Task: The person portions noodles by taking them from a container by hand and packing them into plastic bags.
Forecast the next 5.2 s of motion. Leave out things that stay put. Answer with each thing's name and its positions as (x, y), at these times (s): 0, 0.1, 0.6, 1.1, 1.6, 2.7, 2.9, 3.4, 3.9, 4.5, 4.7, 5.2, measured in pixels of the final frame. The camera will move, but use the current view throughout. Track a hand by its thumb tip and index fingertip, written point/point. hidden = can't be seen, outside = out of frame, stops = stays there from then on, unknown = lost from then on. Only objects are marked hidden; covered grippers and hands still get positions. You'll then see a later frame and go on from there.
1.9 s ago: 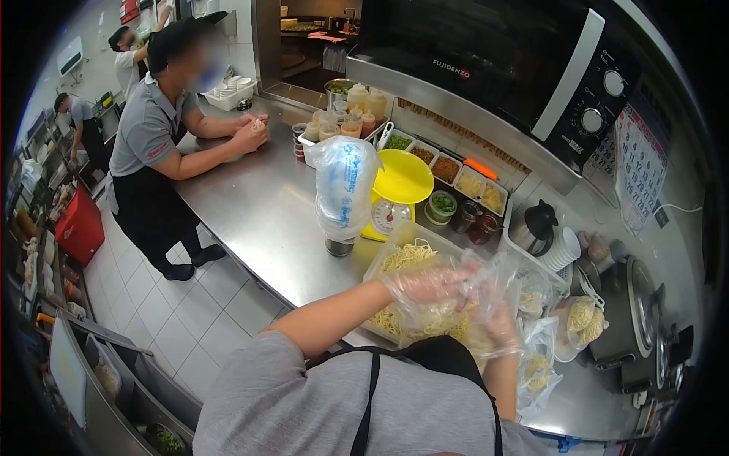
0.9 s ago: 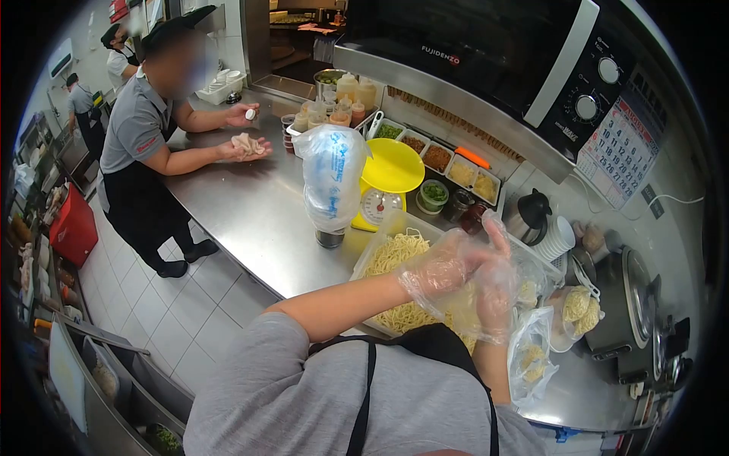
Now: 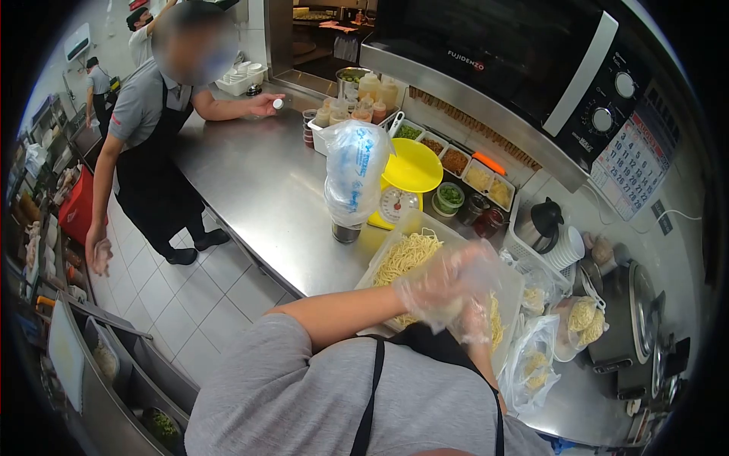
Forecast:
clear plastic bag of noodles: (469, 285) (479, 269) (491, 281) (475, 293) (496, 270) (479, 244) (487, 252) (516, 284) (483, 298) (490, 274) (476, 259) (471, 292)
left hand: (477, 286)/(492, 256) (476, 272)/(489, 243) (472, 279)/(485, 255) (476, 304)/(487, 273) (492, 267)/(507, 254) (468, 230)/(468, 214) (469, 251)/(485, 228) (464, 286)/(476, 277) (454, 281)/(465, 273) (477, 258)/(479, 257) (454, 250)/(454, 249) (471, 274)/(468, 273)
right hand: (453, 285)/(474, 260) (463, 276)/(485, 247) (505, 275)/(493, 267) (453, 282)/(478, 255) (494, 260)/(506, 231) (469, 249)/(500, 225) (474, 246)/(494, 215) (549, 267)/(532, 279) (482, 302)/(489, 300) (473, 275)/(473, 260) (452, 274)/(447, 271) (485, 280)/(483, 272)

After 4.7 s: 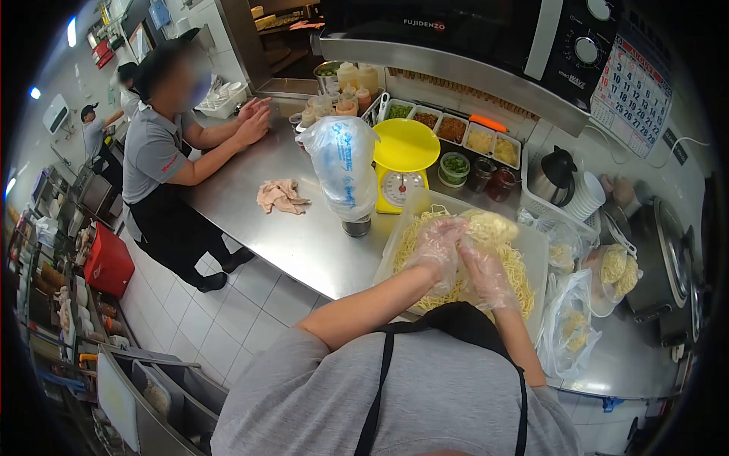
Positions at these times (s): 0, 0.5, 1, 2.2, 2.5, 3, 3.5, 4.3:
clear plastic bag of noodles: (487, 228) (493, 263) (490, 270) (484, 272) (484, 271) (474, 274) (473, 274) (485, 285)
left hand: (463, 223)/(464, 222) (485, 246)/(482, 244) (481, 254)/(479, 249) (478, 248)/(479, 243) (476, 250)/(477, 241) (478, 243)/(478, 239) (477, 248)/(476, 240) (478, 287)/(487, 272)
right hand: (465, 249)/(460, 247) (501, 250)/(498, 241) (515, 241)/(506, 236) (481, 250)/(486, 247) (484, 253)/(483, 247) (475, 254)/(480, 248) (478, 255)/(482, 252) (480, 273)/(496, 250)

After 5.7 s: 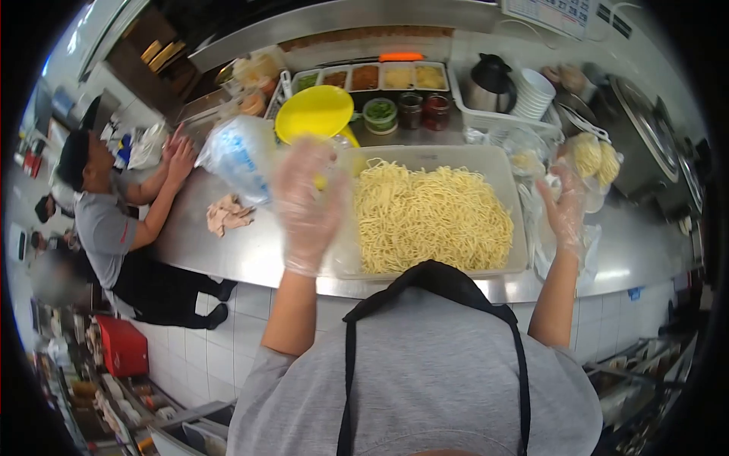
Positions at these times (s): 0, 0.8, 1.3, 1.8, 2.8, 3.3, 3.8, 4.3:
clear plastic bag: hidden (204, 66) (446, 204) (441, 155) (398, 180) (398, 181) (391, 165) (406, 178)
handful of yellow noodles: hidden hidden hidden hidden hidden (517, 140) (454, 207) (476, 176)
left hand: (338, 174)/(324, 151) (191, 110)/(184, 85) (395, 232)/(408, 220) (399, 170)/(404, 145) (382, 214)/(398, 194) (390, 218)/(403, 202) (376, 193)/(381, 170) (405, 208)/(417, 182)
right hand: (537, 185)/(551, 176) (464, 195)/(465, 184) (498, 188)/(473, 167) (489, 158)/(482, 126) (470, 229)/(455, 204) (555, 92)/(555, 38) (469, 231)/(454, 201) (486, 199)/(476, 172)

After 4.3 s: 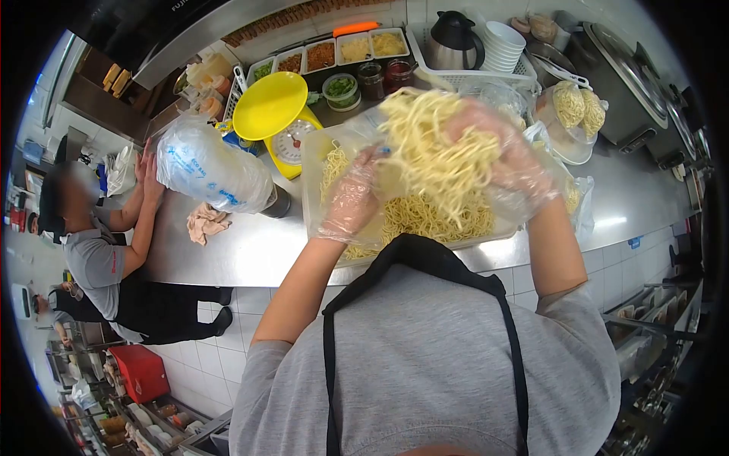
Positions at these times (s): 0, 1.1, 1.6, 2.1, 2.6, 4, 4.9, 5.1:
clear plastic bag: (370, 154) (391, 162) (395, 171) (384, 175) (387, 174) (391, 186) (370, 185) (360, 175)
handful of yellow noodles: (439, 142) (399, 166) (394, 163) (390, 169) (391, 167) (396, 169) (387, 164) (370, 170)
left hand: (374, 185)/(383, 156) (396, 187)/(369, 132) (390, 179)/(359, 141) (395, 184)/(361, 153) (389, 186)/(364, 156) (398, 182)/(379, 164) (383, 185)/(374, 144) (352, 199)/(340, 156)
right hand: (455, 166)/(438, 137) (392, 190)/(384, 153) (391, 191)/(384, 137) (386, 186)/(386, 149) (388, 186)/(388, 150) (416, 172)/(412, 156) (385, 177)/(381, 158) (400, 176)/(396, 156)

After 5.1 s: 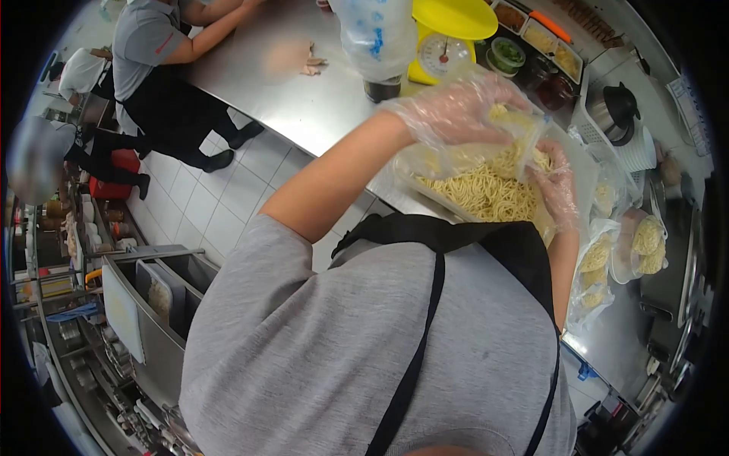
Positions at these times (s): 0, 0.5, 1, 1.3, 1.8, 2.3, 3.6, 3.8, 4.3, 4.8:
clear plastic bag: (510, 135) (528, 143) (550, 154) (523, 149) (523, 142) (500, 134) (513, 136) (532, 132) (537, 127) (526, 130)
handful of yellow noodles: (522, 139) (531, 149) (569, 167) (548, 139) (541, 131) (530, 130) (568, 115) (577, 135) (571, 115) (521, 138)
left hand: (508, 148)/(523, 108) (532, 156)/(540, 118) (543, 154)/(555, 138) (522, 124)/(530, 103) (516, 124)/(534, 99) (482, 129)/(502, 110) (501, 111)/(514, 88) (514, 120)/(530, 86) (520, 115)/(535, 82) (513, 103)/(527, 71)
right hand: (528, 165)/(536, 147) (523, 168)/(529, 146) (564, 192)/(572, 163) (565, 187)/(573, 158) (538, 156)/(552, 124) (588, 160)/(590, 131) unknown

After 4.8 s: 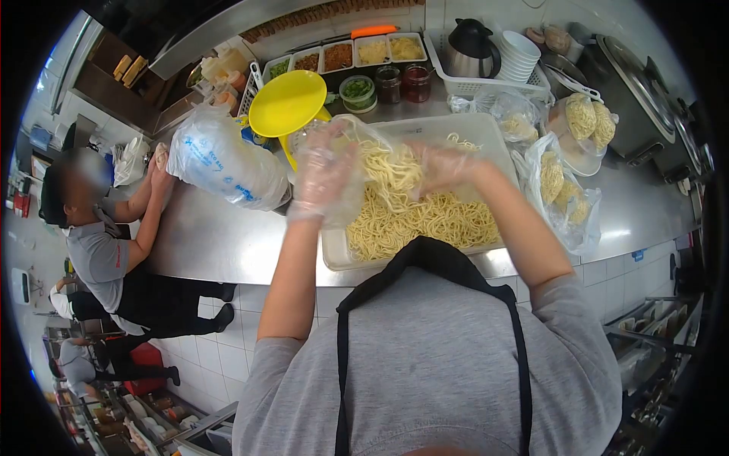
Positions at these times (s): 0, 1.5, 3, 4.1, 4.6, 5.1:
clear plastic bag: (385, 165) (391, 156) (393, 164) (291, 75) (271, 89) (272, 92)
handful of yellow noodles: (391, 171) (397, 159) (397, 172) (301, 86) (279, 96) (281, 98)
left hand: (358, 155)/(349, 121) (361, 135)/(350, 109) (367, 163)/(360, 121) (249, 42)/(240, 32) (229, 55)/(224, 51) (232, 65)/(221, 65)
right hand: (414, 193)/(398, 145) (458, 165)/(436, 107) (431, 128)/(429, 109) (428, 181)/(442, 169) (430, 182)/(442, 170) (434, 183)/(441, 169)

